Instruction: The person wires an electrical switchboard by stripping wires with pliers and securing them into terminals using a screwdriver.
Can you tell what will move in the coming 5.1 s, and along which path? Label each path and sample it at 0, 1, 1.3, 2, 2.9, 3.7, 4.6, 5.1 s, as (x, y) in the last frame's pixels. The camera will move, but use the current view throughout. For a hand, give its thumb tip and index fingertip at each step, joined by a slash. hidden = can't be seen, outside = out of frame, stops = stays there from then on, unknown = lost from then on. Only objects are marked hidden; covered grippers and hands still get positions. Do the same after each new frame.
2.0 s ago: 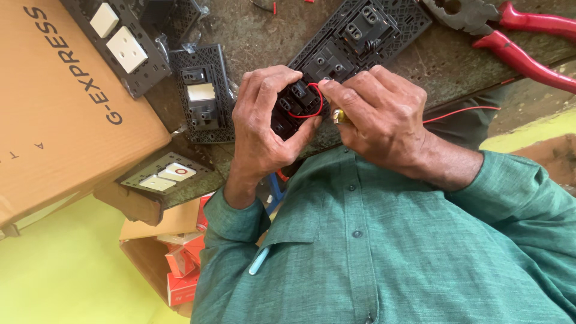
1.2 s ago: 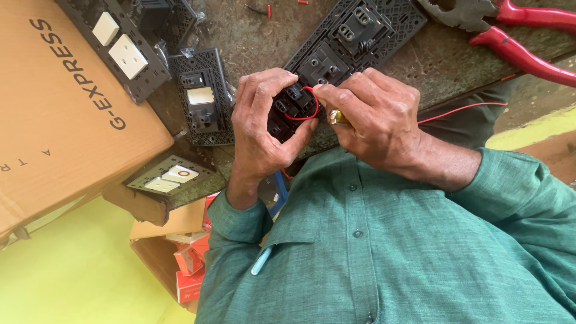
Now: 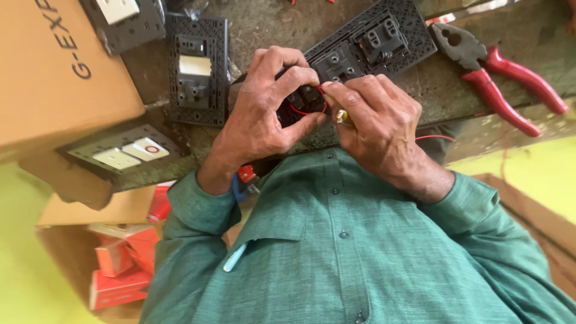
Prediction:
yellow screwdriver: (342, 116) (311, 91) (295, 91) (277, 111) (277, 99) (277, 113) (265, 104) (268, 109)
long black switchboard: (340, 65) (305, 89) (299, 95) (297, 99) (295, 100) (297, 101) (336, 57) (294, 100)
long red wire: (428, 137) (383, 140) stops
left hand: (321, 120)/(317, 81) (314, 127)/(302, 93) (312, 126)/(299, 92) (310, 128)/(297, 95) (308, 127)/(296, 94) (310, 126)/(294, 97) (305, 120)/(295, 64) (311, 120)/(302, 80)
right hand: (334, 104)/(327, 84) (301, 102)/(323, 40) (296, 99)/(294, 47) (283, 111)/(261, 89) (280, 97)/(259, 67) (278, 111)/(260, 86) (276, 108)/(239, 71) (290, 110)/(252, 83)

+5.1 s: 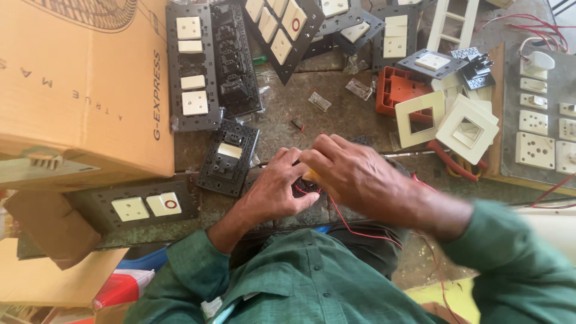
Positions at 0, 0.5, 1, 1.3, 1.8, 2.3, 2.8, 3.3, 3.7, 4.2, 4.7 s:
yellow screwdriver: (310, 176) hidden hidden hidden hidden (358, 176) (364, 191) (360, 194) (365, 190) stops
long black switchboard: (304, 184) hidden hidden hidden hidden (317, 173) (318, 173) (315, 172) (312, 169) stops
long red wire: (360, 234) (360, 234) (360, 234) (360, 234) (360, 234) (360, 234) (360, 234) (360, 234) (360, 234) (339, 227) (357, 216)
left hand: (316, 199)/(314, 173) (315, 202)/(318, 171) (313, 200)/(320, 172) (314, 200)/(318, 167) (309, 199)/(317, 170) (307, 199)/(304, 161) (299, 203)/(299, 164) (295, 198)/(288, 169) (308, 200)/(302, 189) (322, 200)/(329, 186) (325, 199)/(327, 184)
right hand: (317, 182)/(303, 160) (312, 183)/(320, 176) (323, 178)/(332, 175) (320, 178)/(325, 170) (327, 169)/(336, 154) (360, 184)/(365, 174) (366, 199)/(357, 189) (355, 199)/(358, 190) (345, 213)/(354, 201) (341, 225)/(351, 223) (379, 221)/(379, 217)

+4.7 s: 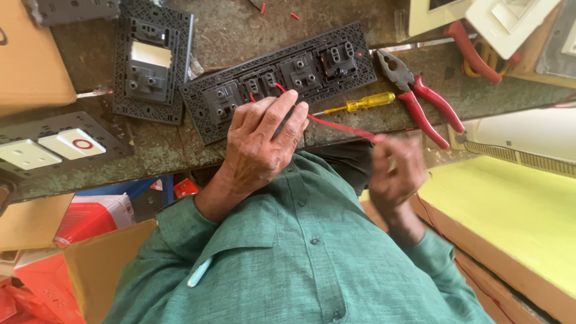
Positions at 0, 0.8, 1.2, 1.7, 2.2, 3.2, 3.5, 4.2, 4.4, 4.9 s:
red-handled pliers: (415, 94) (415, 94) (416, 98) (411, 77) (436, 147) (376, 176) (370, 162) (365, 156) (359, 159) (338, 175)
long red wire: (351, 131) (345, 131) (358, 155) (359, 156) (363, 145) (371, 123) (382, 127) (376, 131) (377, 133) (372, 145)
left hand: (306, 122)/(305, 103) (316, 162)/(335, 135) (320, 175)/(327, 163) (322, 175)/(319, 167) (335, 161)/(336, 155) (349, 132)/(345, 128) (351, 132)/(346, 128) (351, 142)/(347, 137) (335, 146)/(337, 117) (324, 180)/(361, 156)
right hand: (379, 140)/(379, 136) (344, 143)/(344, 133) (403, 112)/(423, 96) (406, 102)/(433, 75) (427, 157)/(401, 130) (364, 205)/(354, 179) (360, 192)/(351, 167) (351, 183)/(355, 147) (343, 185)/(350, 155) (330, 191)/(339, 165)

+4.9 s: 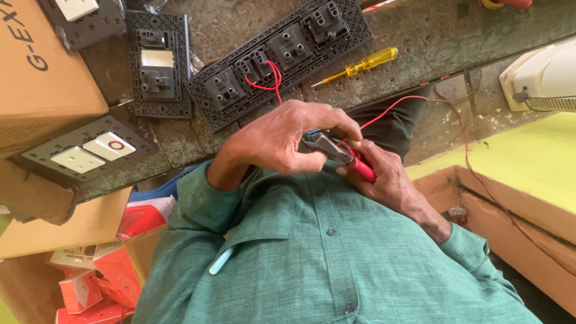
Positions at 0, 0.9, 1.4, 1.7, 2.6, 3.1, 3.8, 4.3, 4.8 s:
red-handled pliers: (345, 156) (386, 175) (401, 148) (365, 150) (322, 142) (322, 144) (309, 157) (414, 74) (445, 13)
long red wire: (373, 119) (366, 127) (288, 163) (300, 142) (332, 138) (329, 141) (329, 137) (350, 118) (374, 95)
left hand: (319, 161)/(355, 131) (328, 167)/(339, 154) (203, 191)/(214, 184) (256, 159)/(260, 157) (291, 141)/(294, 141) (293, 143)/(292, 149) (280, 157)/(279, 163) (312, 139)/(313, 136) (316, 121)/(314, 113)
right hand: (341, 173)/(347, 146) (383, 198)/(371, 179) (392, 178)/(375, 154) (360, 184)/(345, 160) (319, 163)/(319, 125) (320, 163)/(321, 132) (319, 183)/(309, 158) (401, 112)/(412, 81) (431, 47)/outside

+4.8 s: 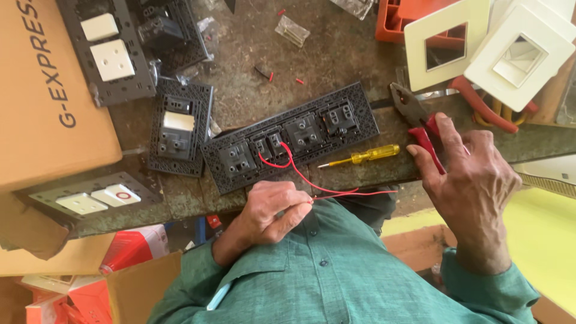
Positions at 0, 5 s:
red-handled pliers: (425, 128) (436, 134)
long red wire: (360, 193) (425, 160)
right hand: (413, 151)/(441, 119) (431, 157)/(444, 140)

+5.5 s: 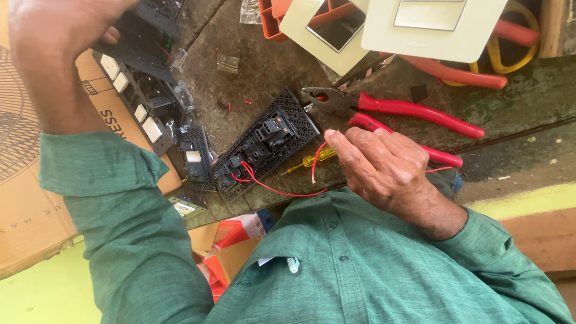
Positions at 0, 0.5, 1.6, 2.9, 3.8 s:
long red wire: (318, 155) (312, 161) (281, 216) (256, 222) (246, 246)
right hand: (349, 146)/(330, 130) (337, 151)/(324, 141) (303, 186)/(298, 183) (267, 245)/(273, 239) (257, 244)/(242, 249)

